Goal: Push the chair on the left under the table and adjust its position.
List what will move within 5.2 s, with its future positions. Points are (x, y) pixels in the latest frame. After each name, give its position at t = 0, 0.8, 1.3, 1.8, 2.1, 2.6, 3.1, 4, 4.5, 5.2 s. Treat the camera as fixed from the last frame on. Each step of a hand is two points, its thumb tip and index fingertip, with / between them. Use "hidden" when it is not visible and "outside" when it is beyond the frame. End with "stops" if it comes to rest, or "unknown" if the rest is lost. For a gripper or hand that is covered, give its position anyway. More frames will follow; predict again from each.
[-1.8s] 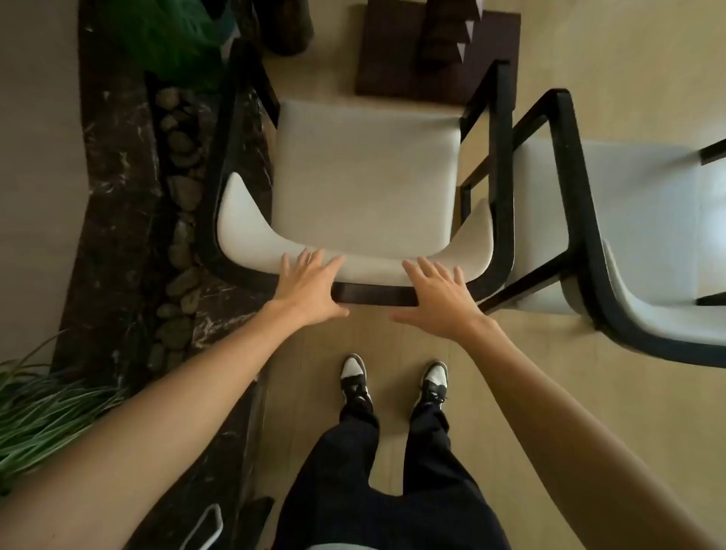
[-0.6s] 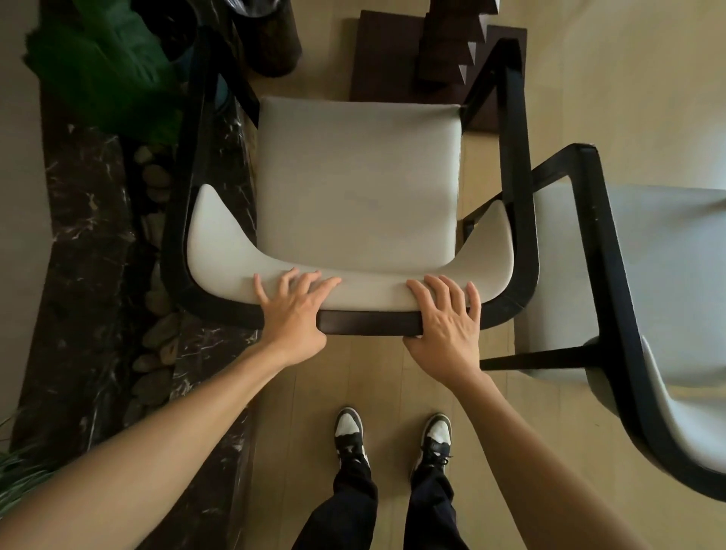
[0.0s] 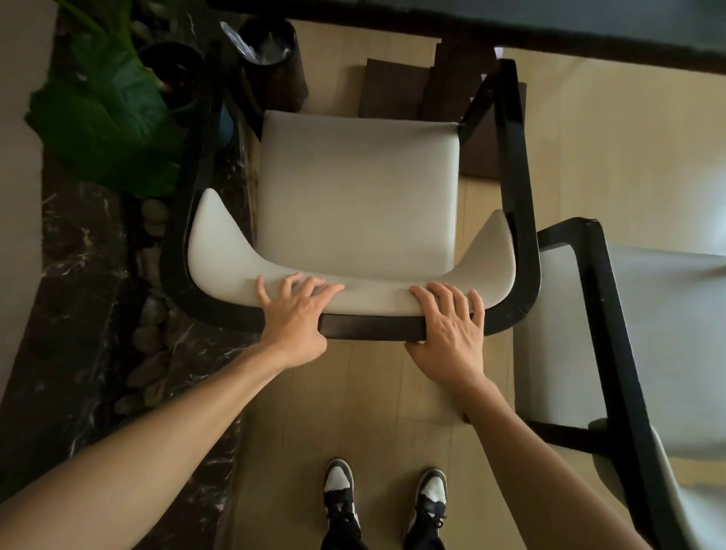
black-framed armchair with cream cushions: (356, 204) (356, 182) (353, 181) (351, 189) stops
black-framed armchair with cream cushions: (641, 352) (641, 352) (641, 352) (641, 352) (641, 352) (641, 352) (641, 352) (657, 360) (654, 344) (647, 263)
left hand: (313, 333)/(341, 284) (301, 298)/(334, 252) (303, 303)/(324, 246) (506, 422)/(500, 352) outside outside outside outside outside outside
right hand: (407, 339)/(415, 289) (397, 308)/(404, 258) (410, 333)/(418, 291) (531, 435)/(543, 378) outside outside outside outside outside outside

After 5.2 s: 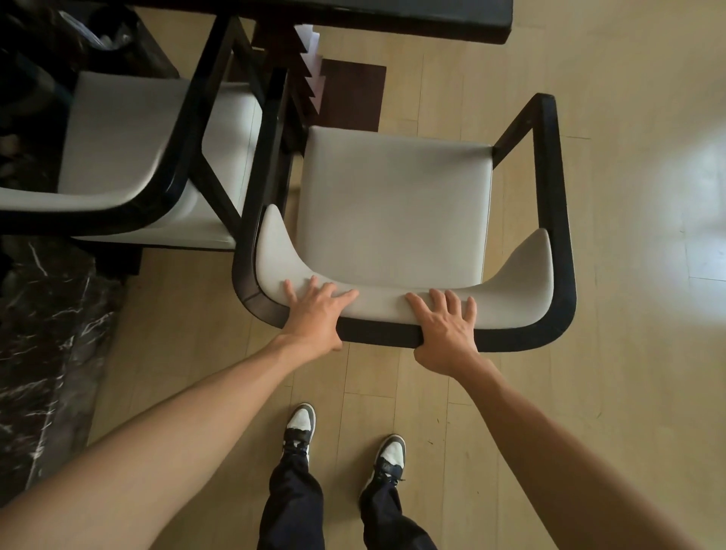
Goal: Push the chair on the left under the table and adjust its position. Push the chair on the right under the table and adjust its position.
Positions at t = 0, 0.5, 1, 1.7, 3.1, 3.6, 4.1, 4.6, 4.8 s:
black-framed armchair with cream cushions: (136, 159) (136, 159) (136, 159) (136, 159) (136, 159) (136, 159) (142, 161) (151, 168) (152, 170)
black-framed armchair with cream cushions: (395, 215) (393, 184) (391, 162) (385, 164) (375, 148) (375, 148) (372, 151) (371, 154) (360, 153)
left hand: (339, 341)/(353, 288) (340, 294)/(355, 243) (339, 266)/(351, 217) (341, 266)/(360, 214) (175, 84)/(181, 85) (172, 66)/(169, 72) (194, 73)/(190, 73) (198, 87)/(194, 78) (198, 87)/(194, 78)
right hand: (422, 344)/(410, 291) (420, 295)/(410, 246) (415, 267)/(405, 219) (417, 268)/(408, 218) (264, 111)/(276, 116) (248, 74)/(277, 76) (265, 82)/(285, 83) (263, 88)/(281, 90) (249, 84)/(266, 86)

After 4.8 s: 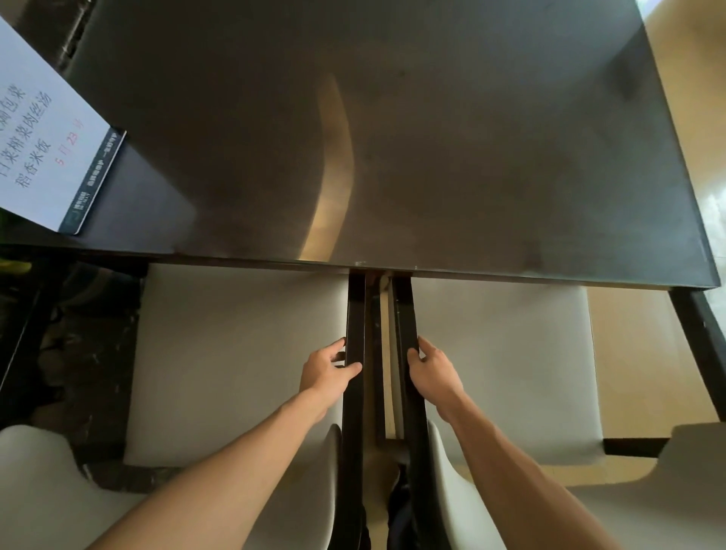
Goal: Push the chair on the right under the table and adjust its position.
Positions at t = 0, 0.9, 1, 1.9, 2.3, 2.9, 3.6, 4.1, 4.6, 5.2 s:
black-framed armchair with cream cushions: (236, 369) (233, 368) (234, 367) (237, 326) (237, 326) (237, 326) (237, 326) (237, 326) (237, 326) hidden
black-framed armchair with cream cushions: (505, 374) (480, 373) stops
left hand: (358, 365)/(340, 337) (356, 363)/(339, 338) (356, 363)/(339, 338) (488, 408)/(479, 342) (659, 537)/(627, 440) outside outside outside outside outside
right hand: (411, 349)/(417, 333) (380, 365)/(378, 348) (382, 369)/(375, 350) (532, 411)/(541, 382) outside/(699, 482) outside outside outside outside outside

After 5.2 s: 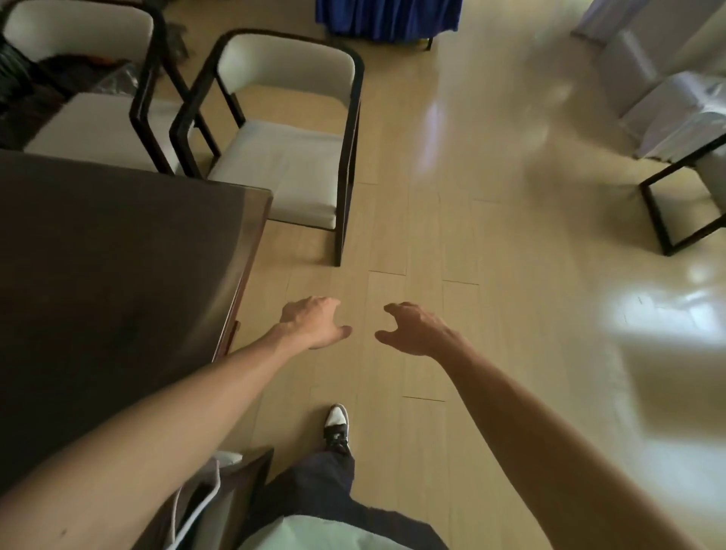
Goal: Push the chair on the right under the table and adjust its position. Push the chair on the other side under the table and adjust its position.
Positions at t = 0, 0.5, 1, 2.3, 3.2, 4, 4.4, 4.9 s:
black-framed armchair with cream cushions: (281, 156) (281, 156) (281, 156) (281, 156) (281, 156) (289, 144) (290, 147) (279, 160)
left hand: (354, 326)/(335, 302) (364, 217)/(344, 204) (380, 138)/(363, 139) (351, 22)/(335, 31) (305, 8)/(296, 22) (320, 32)/(320, 51) (322, 48)/(311, 59) (320, 64)/(303, 72)
right hand: (377, 332)/(387, 306) (382, 225)/(389, 214) (400, 141)/(400, 134) (364, 21)/(356, 21) outside/(292, 0) (300, 39)/(292, 48) (301, 47)/(292, 58) (296, 62)/(286, 71)

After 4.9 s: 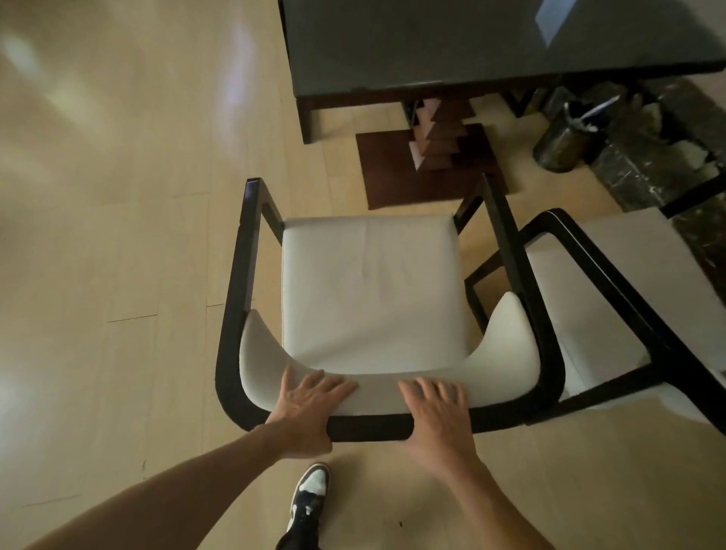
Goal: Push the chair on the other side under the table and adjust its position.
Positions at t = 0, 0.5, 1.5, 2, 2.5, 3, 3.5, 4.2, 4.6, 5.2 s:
black-framed armchair with cream cushions: (374, 297) (380, 250) (383, 204) (383, 200) (380, 196) (380, 202) stops
left hand: (334, 432)/(357, 372) (339, 340)/(361, 293) (356, 262)/(374, 222) (357, 258)/(374, 218) (356, 261)/(372, 222) (452, 272)/(442, 250) (706, 286)/(679, 276) outside outside outside
right hand: (395, 430)/(399, 376) (397, 344)/(401, 300) (408, 266)/(411, 230) (410, 263)/(412, 227) (402, 261)/(414, 223) (517, 315)/(517, 293) outside outside outside outside

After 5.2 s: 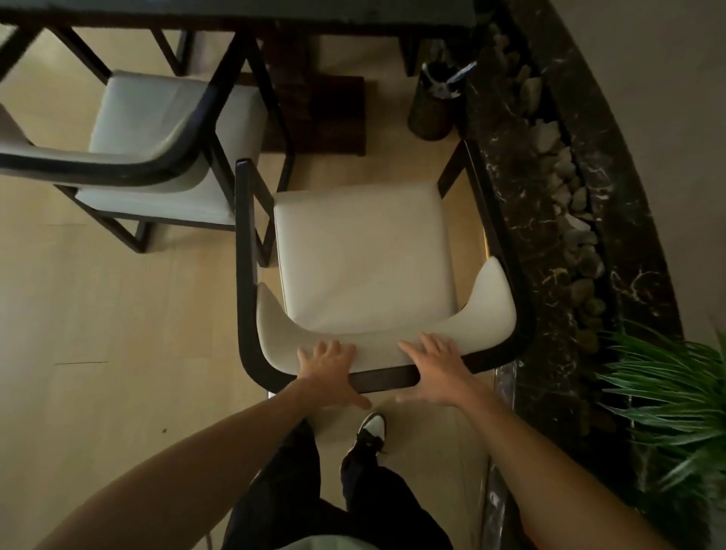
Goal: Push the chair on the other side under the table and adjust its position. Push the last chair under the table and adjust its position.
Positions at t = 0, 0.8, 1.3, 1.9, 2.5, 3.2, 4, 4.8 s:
black-framed armchair with cream cushions: (365, 261) (366, 259) (359, 232) (361, 192) (367, 154) (371, 131) (366, 121) (339, 93)
left hand: (367, 406)/(354, 348) (336, 380)/(355, 332) (317, 331)/(335, 288) (315, 273)/(335, 230) (319, 223)/(339, 184) (340, 203)/(357, 166) (340, 200)/(355, 167) (193, 80)/(191, 84)
right hand: (397, 396)/(403, 338) (397, 388)/(396, 336) (373, 335)/(372, 289) (377, 275)/(369, 235) (378, 227)/(371, 191) (399, 205)/(387, 171) (392, 204)/(390, 169) (297, 121)/(310, 126)

